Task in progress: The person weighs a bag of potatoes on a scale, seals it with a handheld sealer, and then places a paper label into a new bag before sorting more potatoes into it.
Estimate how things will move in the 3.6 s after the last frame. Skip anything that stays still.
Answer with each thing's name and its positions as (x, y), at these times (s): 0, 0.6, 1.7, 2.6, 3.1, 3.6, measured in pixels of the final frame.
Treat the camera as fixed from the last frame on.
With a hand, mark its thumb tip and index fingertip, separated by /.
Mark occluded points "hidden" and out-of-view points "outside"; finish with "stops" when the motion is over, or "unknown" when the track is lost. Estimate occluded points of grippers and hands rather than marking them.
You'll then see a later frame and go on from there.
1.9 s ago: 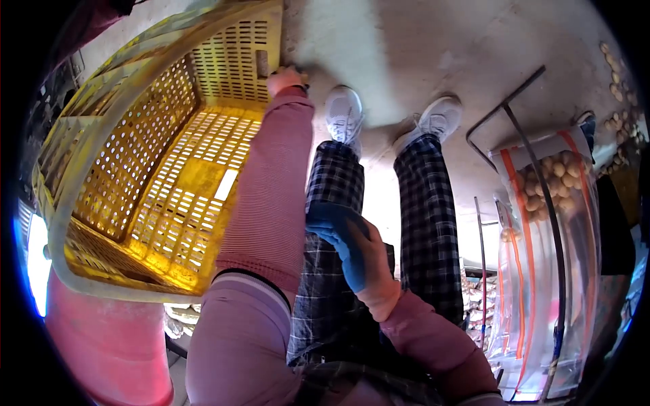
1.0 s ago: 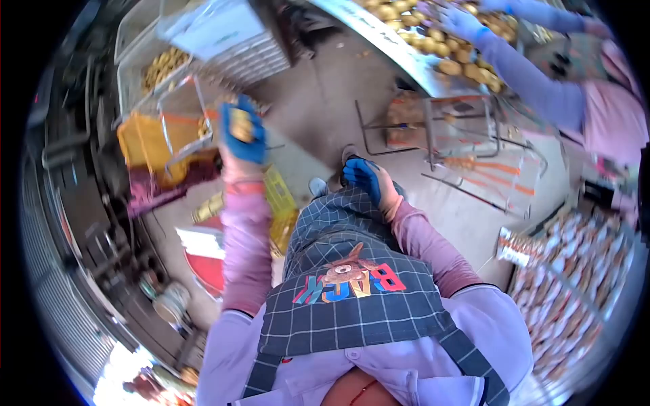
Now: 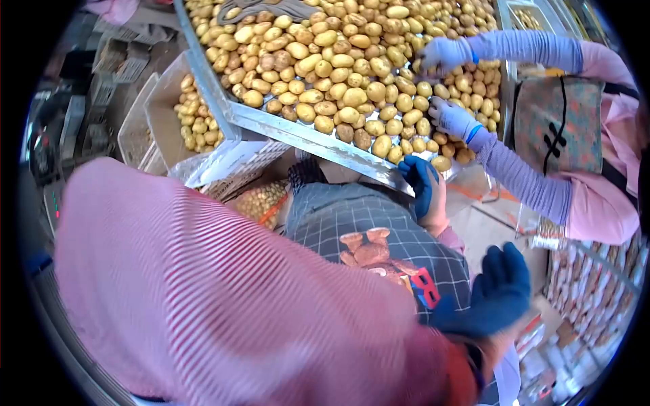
large oblong potato: hidden hidden (241, 49) hidden hidden (301, 101)
left hand: (400, 265)/(444, 233) (281, 166)/(323, 160) (240, 31)/(260, 20) unknown
right hand: (423, 163)/(410, 158) (368, 93)/(389, 80) (386, 128)/(382, 115) (373, 119)/(378, 108) (541, 69)/(551, 60) (382, 94)/(391, 85)

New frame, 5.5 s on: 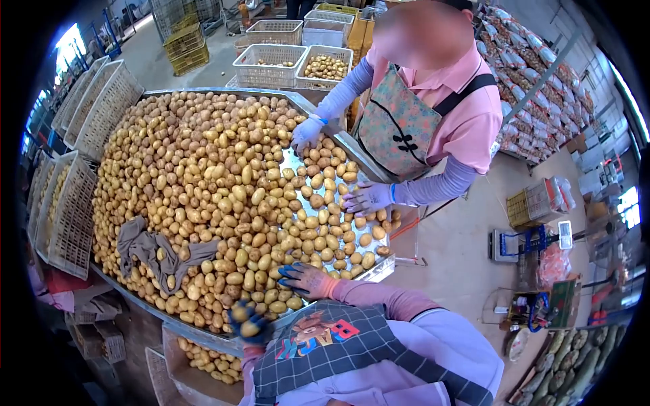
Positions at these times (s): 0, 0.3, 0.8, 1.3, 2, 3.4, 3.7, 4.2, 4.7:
large oblong potato: (249, 328) (208, 367) hidden hidden hidden hidden hidden hidden hidden
handful of small potatoes: hidden hidden hidden hidden hidden (262, 307) (263, 324) (271, 307) (273, 317)
left hand: (253, 321)/(249, 305) (195, 359)/(194, 349) (226, 333)/(231, 326) (228, 355)/(231, 349) (217, 346)/(216, 345) (254, 297)/(261, 286) (263, 313)/(259, 300) (255, 306)/(262, 290) (263, 311)/(270, 301)
right hand: (297, 291)/(283, 281) (297, 292)/(283, 281) (295, 292)/(281, 282) (295, 291)/(281, 282) (307, 289)/(293, 278) (267, 264)/(261, 254) (279, 241)/(271, 223) (280, 283)/(269, 275) (279, 281)/(278, 278)

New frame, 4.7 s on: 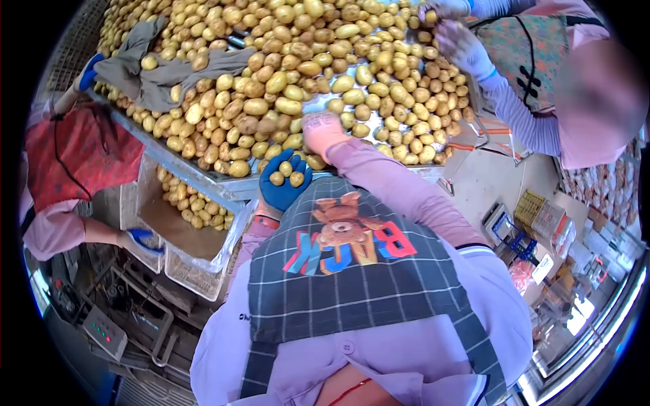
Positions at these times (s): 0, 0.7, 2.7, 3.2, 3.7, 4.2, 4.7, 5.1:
left hand: (277, 163)/(292, 153) (259, 157)/(287, 149) (263, 298)/(267, 294) (304, 159)/(271, 142) (234, 121)/(204, 109) (282, 179)/(261, 166) (245, 123)/(230, 114) (202, 158)/(212, 157)
right hand: (312, 130)/(311, 126) (371, 93)/(372, 81) (323, 183)/(304, 172) (318, 167)/(307, 153) (392, 133)/(391, 111) (350, 89)/(358, 78) (334, 99)/(332, 80) (349, 73)/(352, 64)

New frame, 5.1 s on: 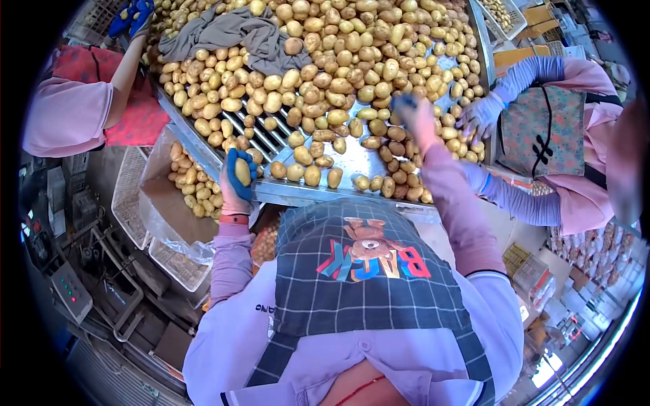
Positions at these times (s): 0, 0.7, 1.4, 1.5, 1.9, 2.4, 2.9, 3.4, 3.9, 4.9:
handful of large potatoes: (243, 172) (335, 157) hidden hidden hidden hidden hidden hidden hidden hidden
left hand: (235, 150)/(246, 152) (321, 144)/(348, 131) (221, 159)/(215, 148) (268, 132)/(246, 116) (294, 139)/(285, 127) (238, 290)/(245, 283) (241, 264)/(222, 273) (283, 88)/(261, 73) (255, 79)/(241, 66) (337, 175)/(328, 151)
right hand: (394, 109)/(397, 101) (363, 145)/(361, 121) (301, 184)/(292, 171) (322, 189)/(309, 176) (390, 162)/(391, 148) (283, 125)/(276, 108) (238, 183)/(226, 165) (356, 149)/(361, 127) (366, 66)/(372, 50) (403, 128)/(417, 111)

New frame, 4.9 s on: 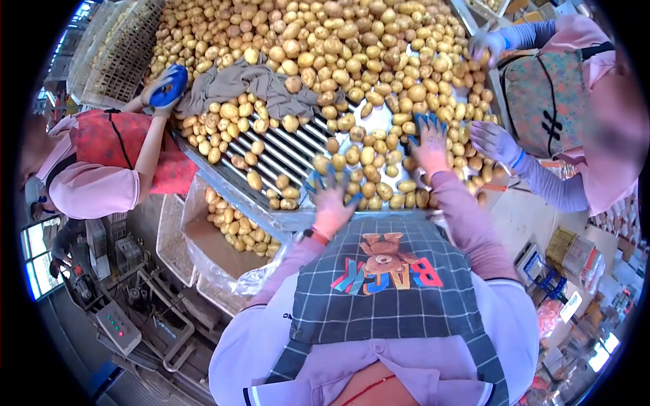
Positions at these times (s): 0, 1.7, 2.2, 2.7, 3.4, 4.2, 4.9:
handful of small potatoes: hidden (360, 191) (352, 186) (342, 192) (343, 213) hidden hidden
left hand: (357, 196)/(344, 175) (371, 197)/(376, 179) (362, 180)/(366, 163) (368, 199)/(364, 178) (367, 215)/(363, 195) (296, 319)/(303, 315) (280, 147)/(274, 139)
right hand: (412, 138)/(421, 118) (396, 87)/(383, 80) (359, 189)/(356, 162) (366, 185)/(358, 166) (402, 140)/(409, 121) (287, 205)/(275, 197) (389, 173)/(390, 156)

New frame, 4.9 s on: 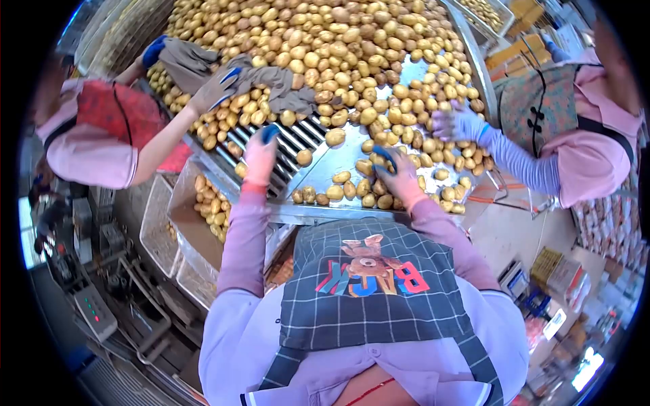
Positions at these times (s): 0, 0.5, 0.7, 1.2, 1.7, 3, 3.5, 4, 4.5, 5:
oval yellow potato: hidden hidden hidden hidden hidden hidden hidden (306, 155) (173, 268) hidden
left hand: (275, 135)/(270, 128) (340, 165)/(339, 156) (311, 156)/(310, 146) (362, 159)/(364, 151) (330, 229)/(322, 201) (279, 96)/(274, 88) (302, 60)/(294, 51) (307, 160)/(305, 148) (173, 266)/(171, 257) (323, 159)/(319, 140)
right hand: (377, 168)/(380, 152) (388, 135)/(393, 120) (372, 112)/(370, 112) (416, 121)/(409, 120) (407, 168)/(399, 155) (391, 167)/(399, 147) (320, 49)/(327, 39) (388, 124)/(388, 106) (348, 206)/(336, 193) (335, 172)/(334, 168)

